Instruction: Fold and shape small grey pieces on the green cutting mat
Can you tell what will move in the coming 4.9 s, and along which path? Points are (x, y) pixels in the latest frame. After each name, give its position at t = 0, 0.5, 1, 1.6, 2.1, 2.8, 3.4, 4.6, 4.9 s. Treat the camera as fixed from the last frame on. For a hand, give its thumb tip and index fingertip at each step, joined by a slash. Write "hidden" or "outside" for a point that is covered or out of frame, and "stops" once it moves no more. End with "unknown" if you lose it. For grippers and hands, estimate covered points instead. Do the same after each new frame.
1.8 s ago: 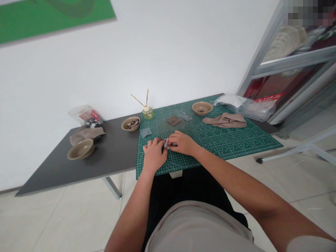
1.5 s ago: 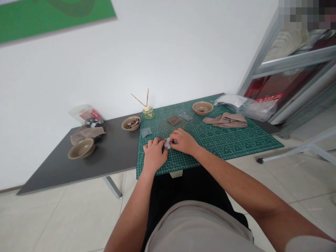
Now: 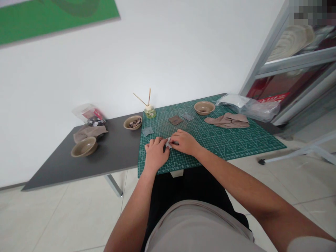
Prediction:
grey sanding pad: (169, 143) (175, 141) (171, 135) (172, 132) (173, 133) (173, 131) (168, 136) stops
small dark brown piece: hidden (168, 144) (156, 142) (160, 136) (163, 138) stops
left hand: (168, 147)/(168, 141) (169, 146)/(168, 143) (160, 143)/(158, 140) (163, 136)/(162, 134) (167, 138)/(165, 137) (167, 138)/(165, 136) (166, 138)/(165, 139) stops
right hand: (170, 144)/(172, 145) (171, 147)/(171, 138) (173, 141)/(173, 135) (174, 133)/(173, 132) (174, 134)/(172, 133) (173, 132)/(171, 129) (172, 140)/(162, 134) stops

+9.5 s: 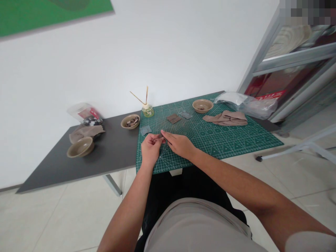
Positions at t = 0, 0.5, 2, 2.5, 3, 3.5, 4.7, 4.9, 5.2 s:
grey sanding pad: (164, 134) (165, 134) (171, 135) stops
right hand: (168, 141)/(159, 133) (169, 141)/(159, 133) (170, 136)/(163, 134) (167, 137)/(164, 135) (167, 138)/(164, 136) stops

